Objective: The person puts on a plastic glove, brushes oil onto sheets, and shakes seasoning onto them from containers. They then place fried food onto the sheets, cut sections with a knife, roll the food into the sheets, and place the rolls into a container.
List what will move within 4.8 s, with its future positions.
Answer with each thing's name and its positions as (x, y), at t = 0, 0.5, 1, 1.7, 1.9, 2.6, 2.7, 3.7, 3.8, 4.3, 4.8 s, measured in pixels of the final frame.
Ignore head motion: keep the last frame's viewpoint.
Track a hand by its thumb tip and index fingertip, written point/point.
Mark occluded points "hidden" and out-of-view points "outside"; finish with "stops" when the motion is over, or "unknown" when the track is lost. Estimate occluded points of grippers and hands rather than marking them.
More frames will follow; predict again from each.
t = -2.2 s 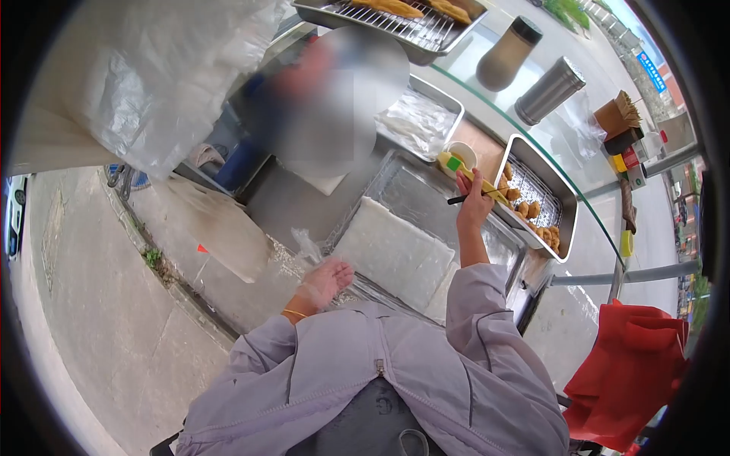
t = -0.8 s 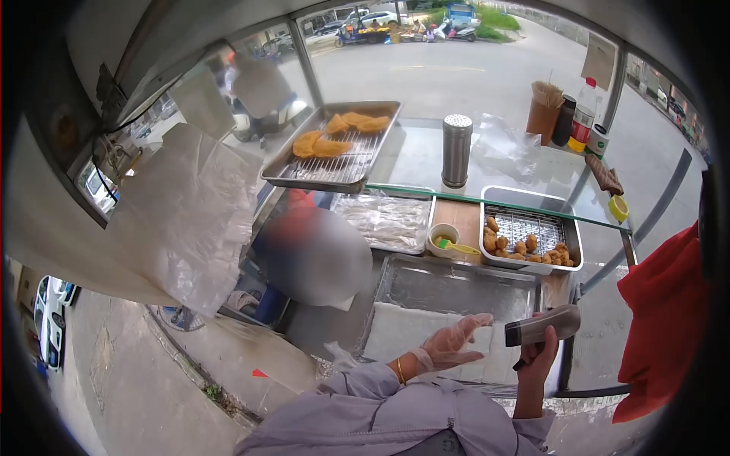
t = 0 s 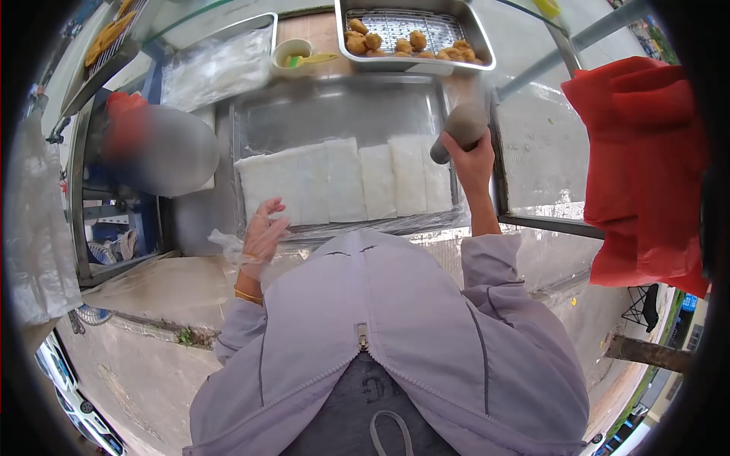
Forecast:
plastic seasoning shaker with black cap: (460, 131) (451, 126) (393, 157) (328, 140) (294, 133) (208, 178) (198, 188) (222, 120) (256, 110) (392, 110) (425, 146)
left hand: (286, 219)/(278, 200) (278, 222)/(274, 208) (267, 227)/(265, 216) (239, 246)/(239, 239) (237, 248)/(238, 242) (225, 257)/(228, 251) (227, 258)/(230, 254) (225, 230)/(229, 226) (228, 227)/(232, 223) (246, 212)/(250, 207) (298, 179)/(301, 169)
right hand: (443, 138)/(467, 126) (436, 127)/(466, 114) (387, 161)/(415, 136) (337, 140)/(360, 110) (307, 135)/(328, 107) (224, 185)/(230, 150) (217, 192)/(225, 156) (229, 133)/(249, 96) (248, 128)/(271, 95) (380, 116)/(407, 95) (399, 160)/(426, 139)

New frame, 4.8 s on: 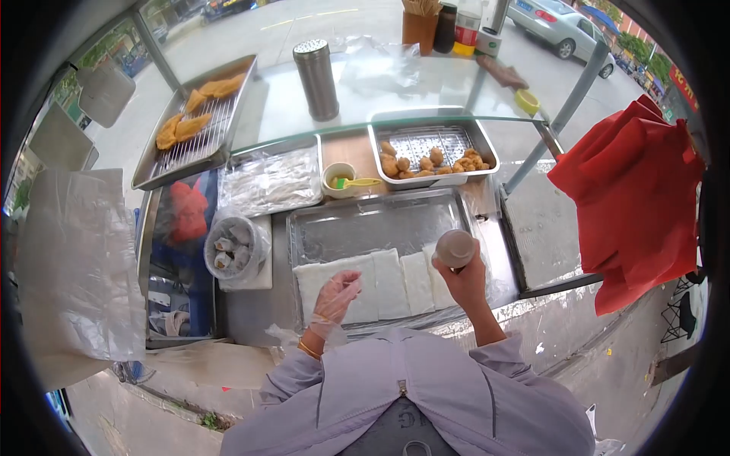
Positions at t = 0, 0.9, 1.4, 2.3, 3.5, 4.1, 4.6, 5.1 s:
plastic seasoning shaker with black cap: (455, 250) (257, 102) (265, 104) stops
stainless steel shaker: (316, 81) (316, 81) (319, 94) (475, 261) (390, 249) (326, 267) (310, 253) (338, 261)
small black-handled knife: hidden (466, 307) (473, 310) hidden hidden hidden hidden (347, 296)
left hand: (359, 282)/(359, 275) (261, 68)/(252, 62) (337, 67)/(320, 53) (396, 252)/(394, 236) (299, 313)/(302, 308) (280, 323)/(283, 320) (276, 316)/(279, 314) (312, 262)/(311, 251)
right hand: (437, 262)/(455, 244) (467, 285)/(459, 280) (476, 275)/(467, 271) (468, 262)/(485, 251) (370, 255)/(381, 239) (309, 282)/(315, 263) (287, 266)/(294, 248) (339, 265)/(334, 261)

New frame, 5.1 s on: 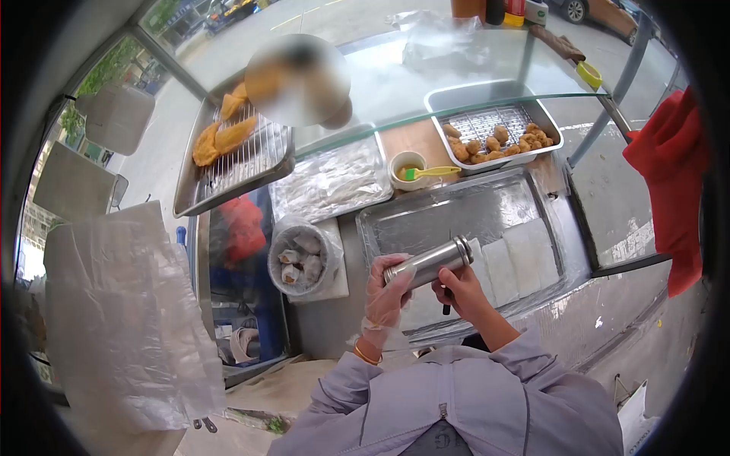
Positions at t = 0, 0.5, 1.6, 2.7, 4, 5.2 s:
stainless steel shaker: (428, 263) (456, 107) (290, 218) (287, 225) (524, 194) (401, 46)
small black-handled knife: (447, 302) (493, 290) (275, 198) (276, 204) (506, 269) (570, 256)
left hand: (410, 272)/(403, 258) (473, 64)/(452, 41) (326, 370)/(319, 360) (333, 355)/(331, 344) (469, 197)/(450, 187) (420, 36)/(378, 18)
right hand: (438, 271)/(428, 266) (490, 258)/(473, 259) (264, 235)/(276, 211) (268, 243)/(282, 220) (497, 271)/(492, 275) (571, 259)/(567, 252)

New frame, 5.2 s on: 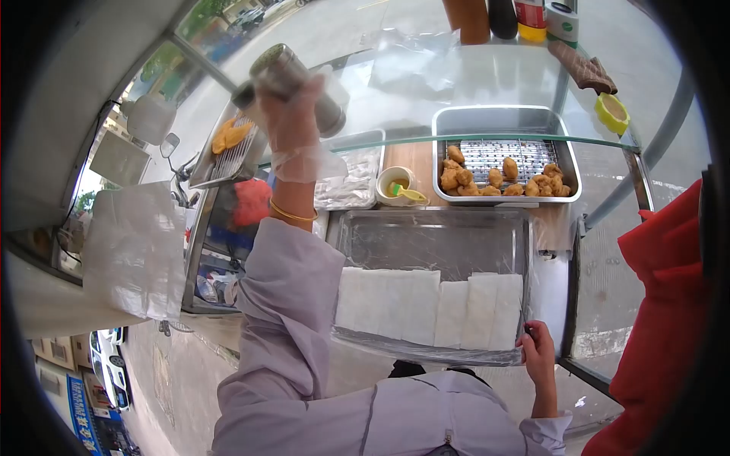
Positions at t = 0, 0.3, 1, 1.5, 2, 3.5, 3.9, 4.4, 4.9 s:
stainless steel shaker: (299, 91) (311, 98) (324, 110) stops
small black-handled knife: (526, 332) (523, 324) (543, 335) (528, 350) (527, 346) (525, 346) (523, 347) (522, 346) (541, 308)
white wrapper sheet strip: (506, 311) (506, 311) (506, 311) (506, 311) (506, 311) (506, 311) (506, 311) (505, 321) (512, 294)
left hand: (317, 78)/(289, 63) (331, 91)/(300, 78) (489, 181)/(488, 178) (504, 316)/(516, 296) (510, 310)/(521, 301) (492, 333)/(496, 333) (491, 333)/(496, 333) (495, 342)/(497, 339) (510, 282)/(509, 269)
right hand: (525, 336)/(525, 325) (521, 336)/(523, 326) (549, 343)/(549, 332) (533, 352)/(536, 347) (534, 349)/(538, 344) (529, 350)/(533, 345) (526, 351)/(529, 346) (526, 349)/(529, 345) (545, 313)/(549, 308)

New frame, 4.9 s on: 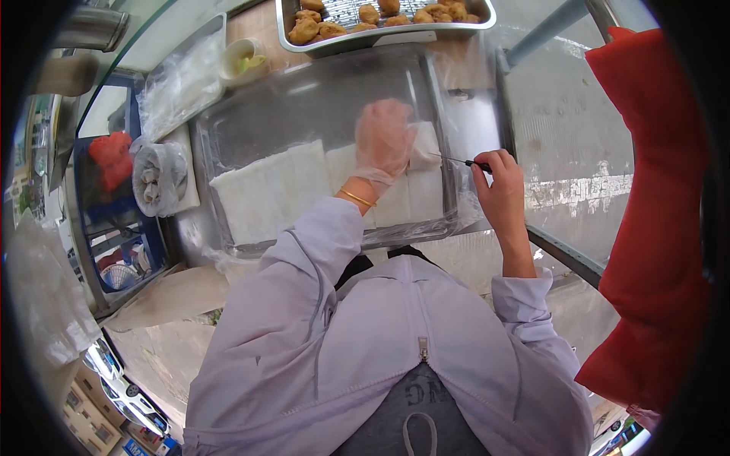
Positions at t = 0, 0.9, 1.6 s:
small black-handled knife: (469, 163) (483, 163) (458, 213)
golden fried food piece: (428, 151) (437, 136) hidden
left hand: (415, 133)/(410, 117) (422, 131)/(424, 112) (435, 160)/(440, 137)
right hand: (477, 168)/(480, 162) (488, 172)/(493, 166) (463, 219)/(465, 212)

